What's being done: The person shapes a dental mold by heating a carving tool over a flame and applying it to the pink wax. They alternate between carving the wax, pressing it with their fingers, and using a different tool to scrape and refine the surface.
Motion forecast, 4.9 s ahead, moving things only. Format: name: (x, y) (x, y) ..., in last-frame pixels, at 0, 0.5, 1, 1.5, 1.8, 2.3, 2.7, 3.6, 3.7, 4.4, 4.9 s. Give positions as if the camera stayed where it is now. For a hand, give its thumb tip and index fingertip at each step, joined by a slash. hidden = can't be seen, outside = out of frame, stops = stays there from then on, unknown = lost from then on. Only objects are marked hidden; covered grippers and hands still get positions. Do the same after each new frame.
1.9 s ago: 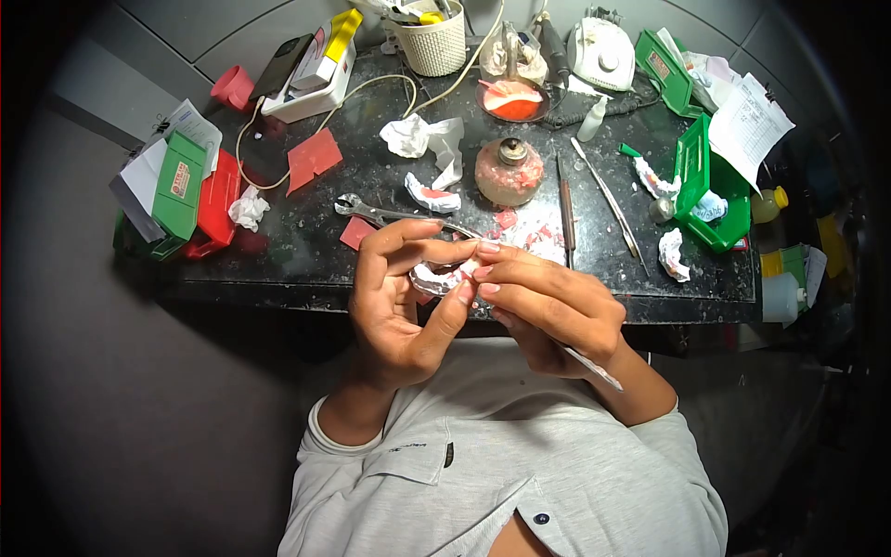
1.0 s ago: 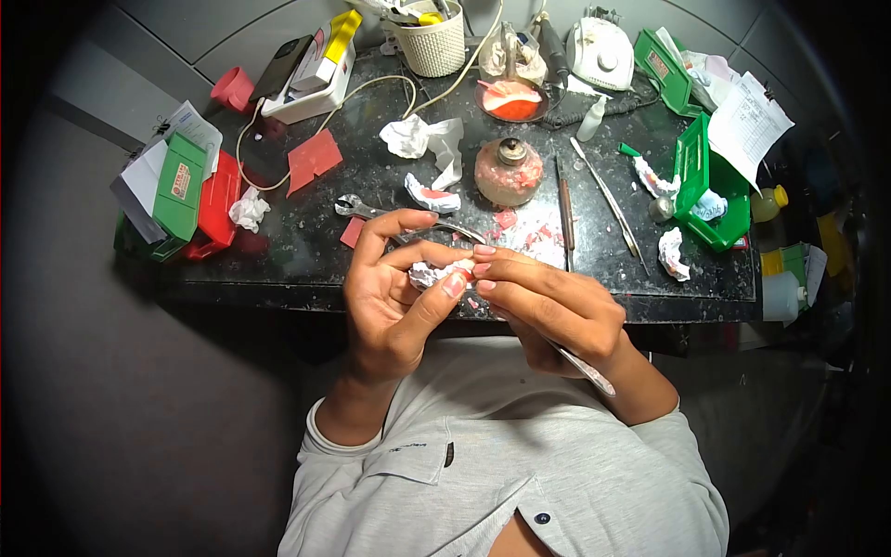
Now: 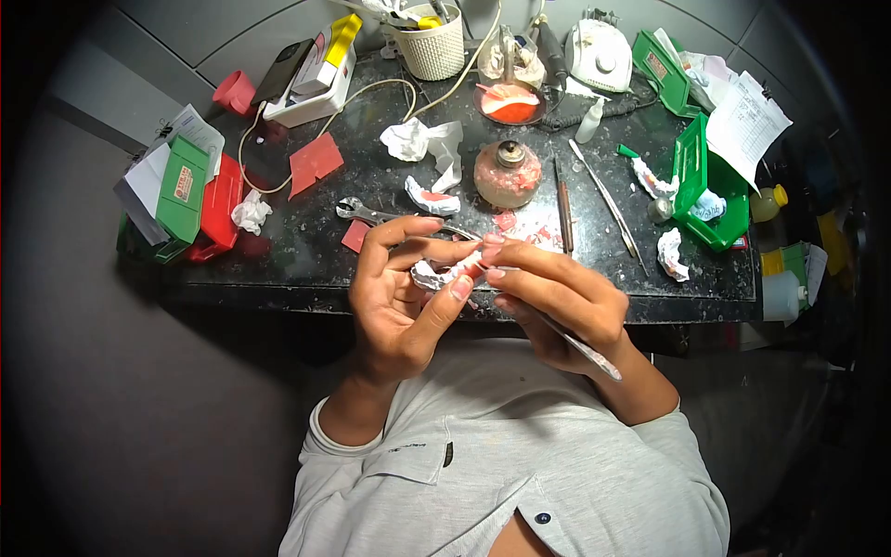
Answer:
flat steel wax carving tool: (548, 322) (547, 338) (550, 336) (550, 333) (554, 319) (548, 322) (558, 301) (551, 323) (551, 322) (547, 324) (568, 293)
left hand: (461, 278)/(430, 214) (461, 278)/(431, 223) (458, 275)/(429, 222) (448, 271)/(426, 222) (453, 272)/(430, 221) (451, 272)/(428, 221) (471, 276)/(455, 227) (470, 277)/(458, 239) (466, 276)/(456, 239) (455, 271)/(450, 238) (457, 271)/(453, 227)
right hand: (504, 287)/(499, 267) (489, 292)/(491, 274) (494, 294)/(495, 276) (498, 303)/(496, 274) (506, 280)/(499, 264) (495, 287)/(492, 270) (511, 264)/(511, 247) (496, 287)/(503, 272) (496, 286)/(503, 274) (496, 288)/(500, 270) (513, 269)/(515, 247)

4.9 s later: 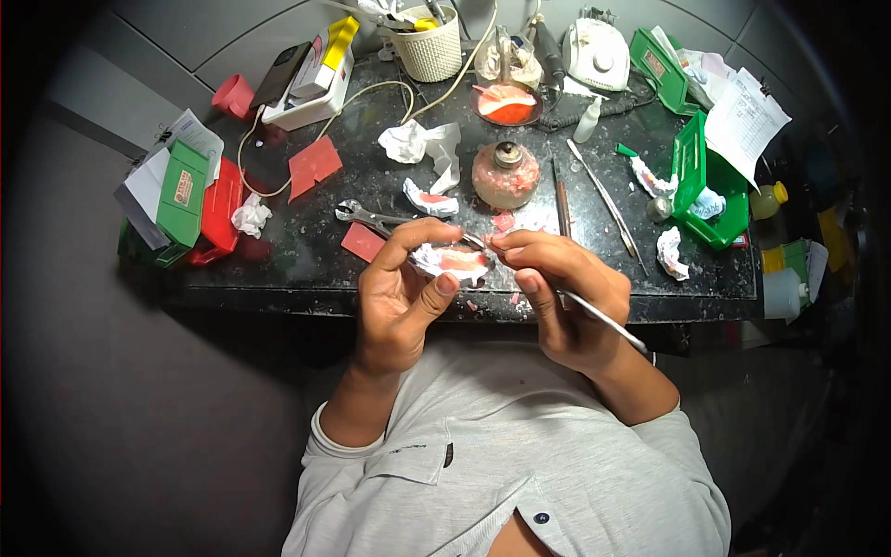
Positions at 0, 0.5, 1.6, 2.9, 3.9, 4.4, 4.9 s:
white dental cast with pink wax and teeth: (451, 263) (454, 273) (456, 277) (456, 272) (461, 282) (448, 280) (450, 281)
flat steel wax carving tool: (565, 294) (557, 300) (559, 275) (573, 310) (559, 298) (554, 328) (555, 328)
left hand: (455, 273)/(451, 229) (454, 273)/(453, 201) (458, 280)/(457, 211) (459, 281)/(452, 245) (458, 292)/(457, 255) stops
right hand: (510, 270)/(512, 249) (502, 292)/(500, 271) (506, 285)/(497, 274) (527, 276)/(512, 254) (515, 264)/(500, 232) (501, 307)/(493, 286) (502, 305)/(492, 289)

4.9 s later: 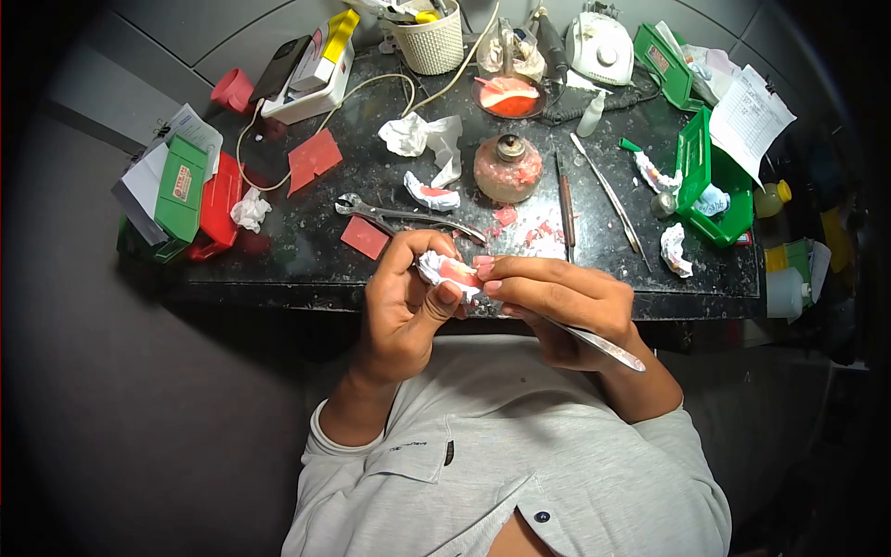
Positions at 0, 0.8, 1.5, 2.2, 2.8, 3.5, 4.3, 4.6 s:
white dental cast with pink wax and teeth: (451, 276) (435, 322) (434, 323) (439, 322) (434, 300) (440, 312) (446, 299) (450, 292)
flat steel wax carving tool: (558, 324) (547, 328) (543, 315) (546, 299) (629, 223) (551, 306) (561, 266) (629, 256)
left hand: (457, 283)/(453, 247) (414, 241)/(460, 294) (406, 237)/(462, 304) (414, 235)/(462, 305) (481, 341)/(433, 268) (489, 348)/(450, 279) (478, 332)/(440, 267) (485, 332)/(446, 254)
right hand: (504, 300)/(494, 284) (484, 329)/(471, 315) (485, 325)/(472, 316) (490, 314)/(475, 311) (609, 241)/(585, 235) (498, 312)/(484, 305) (524, 279)/(513, 268) (576, 258)/(573, 248)

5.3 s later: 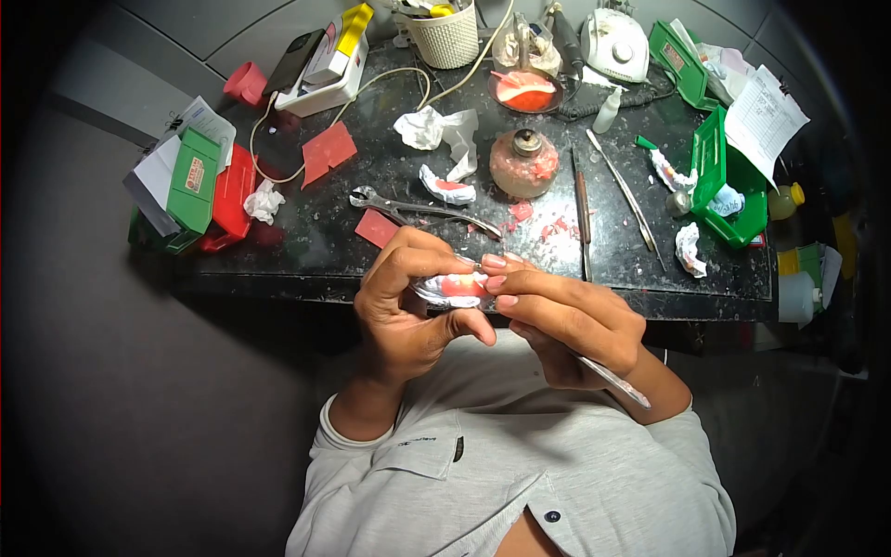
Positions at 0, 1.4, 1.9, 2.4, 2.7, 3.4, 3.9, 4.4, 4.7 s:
white dental cast with pink wax and teeth: (454, 290) (452, 287) (457, 287) (458, 278) (462, 280) (464, 279) (473, 274) (470, 269) (460, 272)
flat steel wax carving tool: (571, 352) (577, 340) (591, 326) (585, 313) (571, 332) (562, 337) (558, 340) (567, 320) (598, 271)
left hand: (497, 341)/(462, 265) (478, 339)/(456, 268) (453, 328)/(455, 268) (500, 297)/(451, 272) (496, 291)/(459, 273) (488, 281)/(462, 269) (497, 272)/(477, 266) (505, 270)/(465, 255) (487, 301)/(462, 249)
right hand: (516, 310)/(502, 295) (518, 303)/(509, 292) (530, 292)/(521, 274) (529, 276)/(525, 258) (511, 296)/(508, 273) (514, 289)/(505, 271) (510, 292)/(511, 272) (523, 270)/(524, 247) (548, 259)/(541, 245)

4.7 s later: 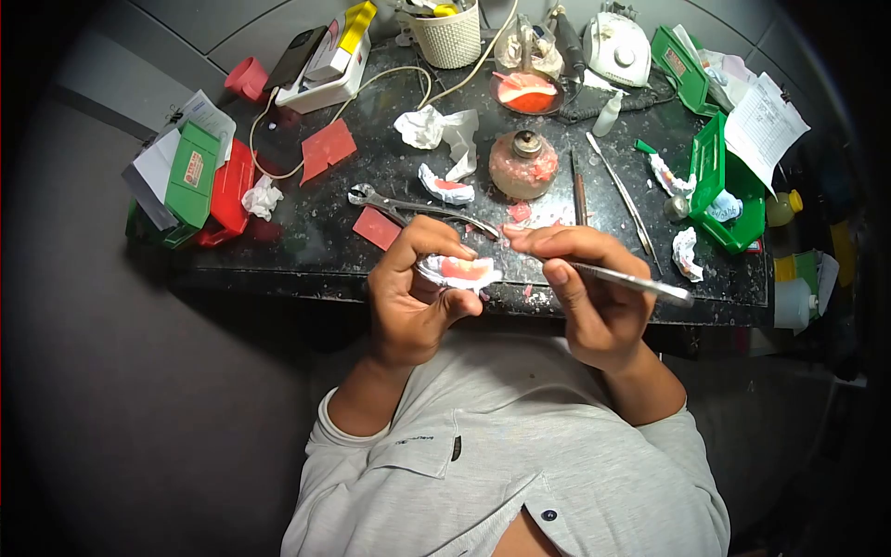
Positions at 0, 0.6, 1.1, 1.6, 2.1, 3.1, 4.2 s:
white dental cast with pink wax and teeth: (458, 272) (464, 297) (472, 301) (471, 315) (466, 318) (456, 288) (425, 270)
flat steel wax carving tool: (596, 273) (581, 287) (581, 279) (582, 286) (581, 288) (600, 267) (571, 285)
left hand: (484, 301)/(460, 248) (485, 348)/(474, 284) (493, 348)/(481, 287) (473, 371)/(480, 303) (451, 376)/(476, 306) (492, 348)/(462, 269) (394, 273)/(457, 209)
right hand: (546, 260)/(539, 246) (527, 303)/(522, 296) (531, 299)/(525, 294) (537, 310)/(529, 309) (535, 311)/(523, 309) (584, 278)/(565, 268) (555, 291)/(537, 281)

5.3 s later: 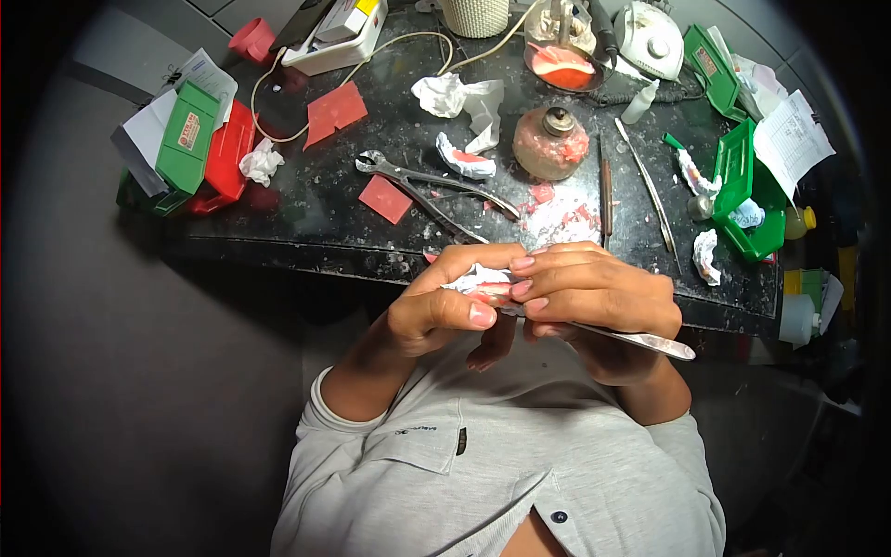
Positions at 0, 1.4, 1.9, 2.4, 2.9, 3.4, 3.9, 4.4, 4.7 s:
left hand: (474, 314)/(543, 264) (472, 310)/(536, 272) (467, 309)/(528, 264) (468, 309)/(527, 277) (455, 311)/(535, 272) (433, 318)/(535, 292) (432, 274)/(530, 289) (437, 290)/(527, 280) (449, 289)/(532, 293)
right hand: (528, 327)/(531, 301) (524, 320)/(528, 297) (530, 314)/(533, 294) (539, 308)/(540, 291) (540, 310)/(540, 293) (536, 319)/(536, 303) (541, 300)/(542, 283) (528, 304)/(534, 285) (529, 302)/(532, 286)

